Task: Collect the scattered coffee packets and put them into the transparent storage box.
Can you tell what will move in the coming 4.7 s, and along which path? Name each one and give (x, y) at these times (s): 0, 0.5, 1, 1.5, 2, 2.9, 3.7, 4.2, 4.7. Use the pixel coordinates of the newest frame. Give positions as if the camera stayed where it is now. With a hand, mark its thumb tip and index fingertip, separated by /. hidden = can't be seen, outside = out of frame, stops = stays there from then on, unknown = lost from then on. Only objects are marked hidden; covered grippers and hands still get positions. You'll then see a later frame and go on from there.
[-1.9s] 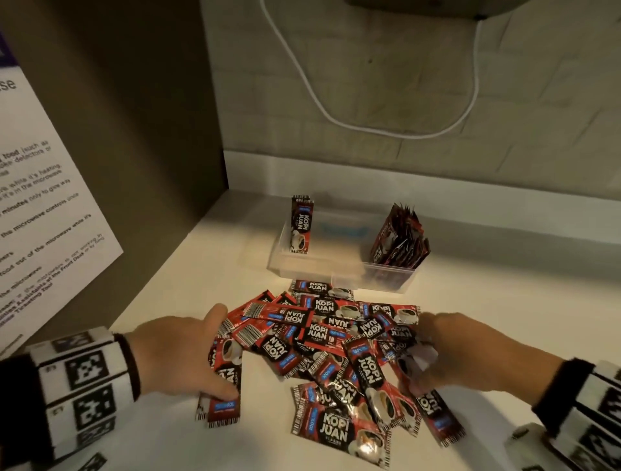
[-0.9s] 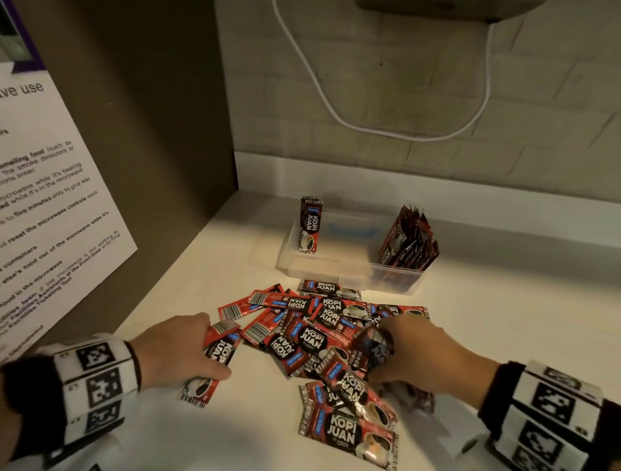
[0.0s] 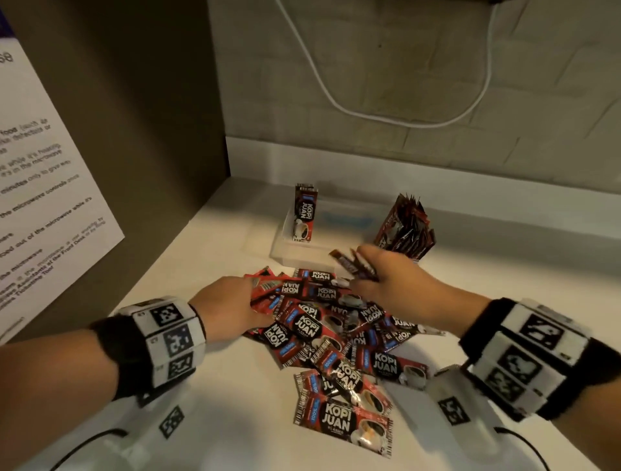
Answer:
bunch of coffee packets: (258, 290) (244, 294) (260, 288) (283, 333) (288, 294) (354, 233) (361, 177) (381, 223) (385, 228)
bunch of coffee packets: (353, 264) (378, 348) (350, 330) (344, 331) (325, 429) (369, 225) hidden hidden hidden
left hand: (279, 317)/(272, 302) (242, 313)/(233, 303) (260, 302)/(262, 296) (275, 358)/(297, 318) (286, 315)/(289, 311) (365, 299)/(366, 216) (370, 186)/(371, 161) (381, 236)/(372, 222) (371, 255)/(370, 204)
right hand: (347, 282)/(352, 276) (373, 382)/(366, 342) (338, 357)/(336, 327) (339, 353)/(331, 343) (337, 447)/(318, 400) (335, 214)/(335, 205) (461, 142)/(460, 143) (457, 190)/(454, 193) (440, 202)/(437, 206)

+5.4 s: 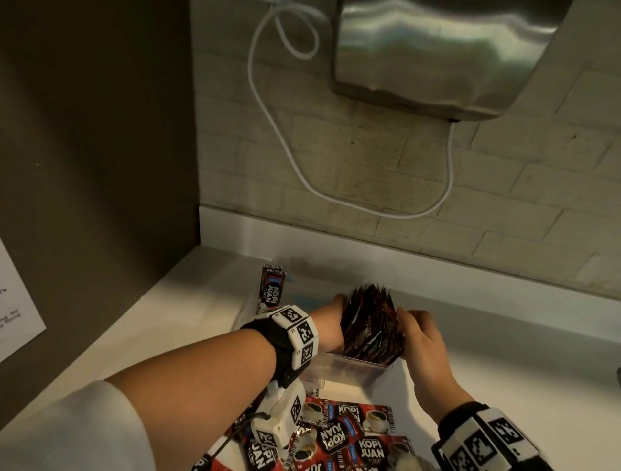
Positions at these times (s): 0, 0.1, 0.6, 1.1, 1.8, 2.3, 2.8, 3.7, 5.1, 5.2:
left hand: (352, 339)/(348, 306) (349, 342)/(346, 308) (355, 279)/(363, 316) (349, 290)/(356, 315) (357, 323)/(361, 326) (350, 319)/(357, 325) (336, 323)/(343, 326) (358, 302)/(357, 317) (314, 318)/(322, 312) (284, 372)/(300, 357)
right hand: (396, 307)/(395, 314) (398, 306)/(394, 314) (399, 298)/(386, 302) (399, 298)/(384, 302) (398, 298)/(382, 300) (402, 296)/(384, 298) (403, 297)/(386, 300) (402, 296)/(382, 302) (422, 346)/(421, 364) (390, 418)/(385, 420)

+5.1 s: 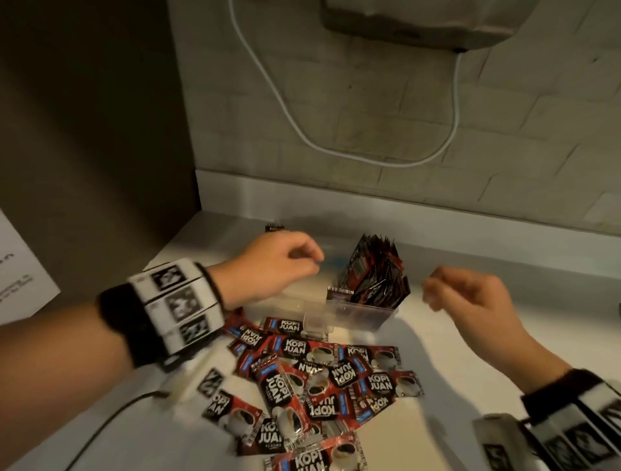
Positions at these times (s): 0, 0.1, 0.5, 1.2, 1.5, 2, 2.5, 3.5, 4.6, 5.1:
bunch of coffee packets: hidden hidden (201, 338) (214, 358) (223, 348) (202, 321) (258, 378) (218, 421) (217, 400) outside
bunch of coffee packets: hidden hidden hidden hidden hidden (284, 379) (302, 366) (363, 382) (395, 403) (345, 367)
left hand: (319, 266)/(326, 261) (293, 317)/(307, 303) outside/(272, 348) (226, 398)/(228, 337) (214, 378)/(221, 329) (183, 339)/(189, 333) (257, 407)/(288, 354) (226, 433)/(226, 420) (225, 416)/(235, 409) outside
right hand: (426, 284)/(426, 302) (396, 350)/(391, 353) outside/(302, 357) (262, 438)/(272, 353) (301, 401)/(287, 351) (290, 385)/(278, 364) (303, 366)/(315, 359) (351, 394)/(357, 390) (382, 414)/(378, 416) (347, 408)/(342, 374)

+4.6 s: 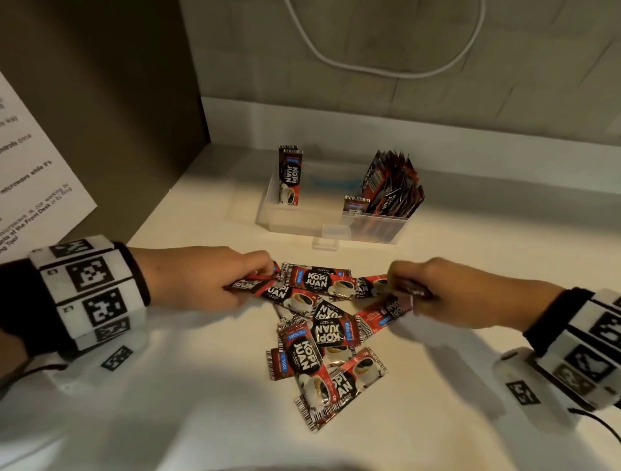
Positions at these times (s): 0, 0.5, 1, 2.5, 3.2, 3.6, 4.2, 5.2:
bunch of coffee packets: (254, 285) (319, 357) (285, 281) (331, 314) (310, 229) (338, 194) (312, 137) (369, 187)
bunch of coffee packets: (409, 288) (363, 269) (406, 265) (347, 400) (370, 305) (353, 187) hidden hidden
left hand: (261, 301)/(270, 293) (315, 379)/(329, 353) (280, 294)/(300, 274) (327, 347)/(346, 300) (340, 255)/(333, 237) (358, 267)/(349, 201) (332, 142)/(328, 130) (375, 224)/(365, 189)
right hand: (398, 299)/(395, 298) (365, 301)/(359, 276) (396, 280)/(375, 271) (354, 413)/(321, 374) (348, 329)/(348, 305) (318, 170)/(323, 174) (420, 97)/(426, 93) (423, 152)/(424, 151)

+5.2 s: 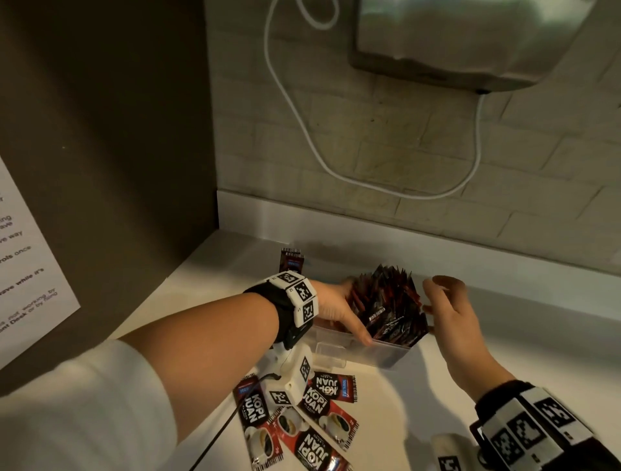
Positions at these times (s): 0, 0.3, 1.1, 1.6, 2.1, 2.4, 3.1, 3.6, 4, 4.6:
small bunch of coffee packets: (257, 422) (257, 422) (257, 422) (257, 422) (257, 422) (257, 422) (260, 457) (294, 439) (319, 459) (290, 391)
small bunch of coffee packets: (332, 387) (332, 387) (332, 387) (332, 387) (332, 387) (332, 387) (339, 416) (366, 412) (370, 421) outside
left hand: (373, 353)/(365, 301) (387, 357)/(371, 297) (391, 341)/(360, 276) (389, 329)/(352, 271) (294, 417)/(308, 372) outside/(304, 412) outside/(265, 430) outside/(316, 456) outside/(313, 443) (287, 411)/(285, 408)
right hand: (425, 279)/(427, 275) (415, 279)/(401, 276) (417, 281)/(400, 278) (424, 279)/(408, 278) (337, 434)/(321, 413) outside/(302, 403) (346, 418)/(330, 399) (356, 422)/(357, 408) (377, 451)/(378, 443) outside/(274, 466)

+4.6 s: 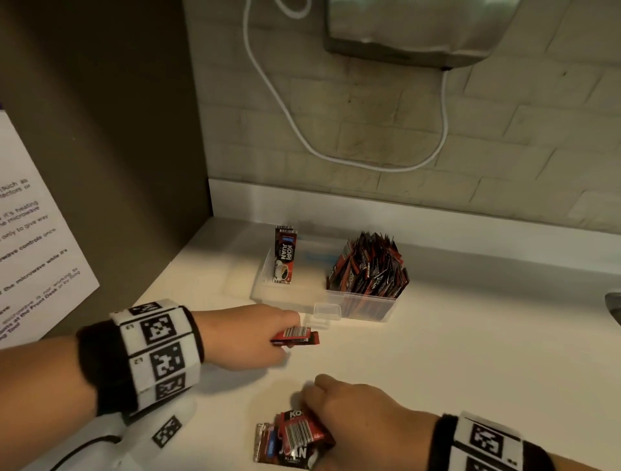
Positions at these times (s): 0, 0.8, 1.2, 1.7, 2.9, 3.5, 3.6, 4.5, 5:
Kopi Juan coffee packet: (284, 255) (284, 255) (284, 255) (284, 255) (292, 252) (316, 277) (315, 278) (326, 262) (338, 271)
small bunch of coffee packets: (295, 337) (296, 277) (286, 244) (330, 262) (340, 264) (340, 264) (340, 264) (340, 264) (348, 272)
small bunch of coffee packets: (301, 433) (302, 292) hidden hidden hidden hidden hidden hidden hidden
left hand: (294, 352)/(292, 348) (342, 287)/(338, 283) (305, 223)/(311, 236) (355, 255)/(337, 240) (287, 239)/(285, 232) (307, 275)/(301, 275) (301, 293)/(300, 285) (321, 261)/(324, 259) (343, 312)/(342, 250)
right hand: (307, 454)/(286, 400) (295, 336)/(282, 266) (303, 271)/(333, 204) (405, 231)/(415, 231) (406, 237)/(400, 239) (407, 237)/(402, 241) (408, 237)/(403, 241) (407, 237)/(402, 242) (390, 236)/(367, 242)

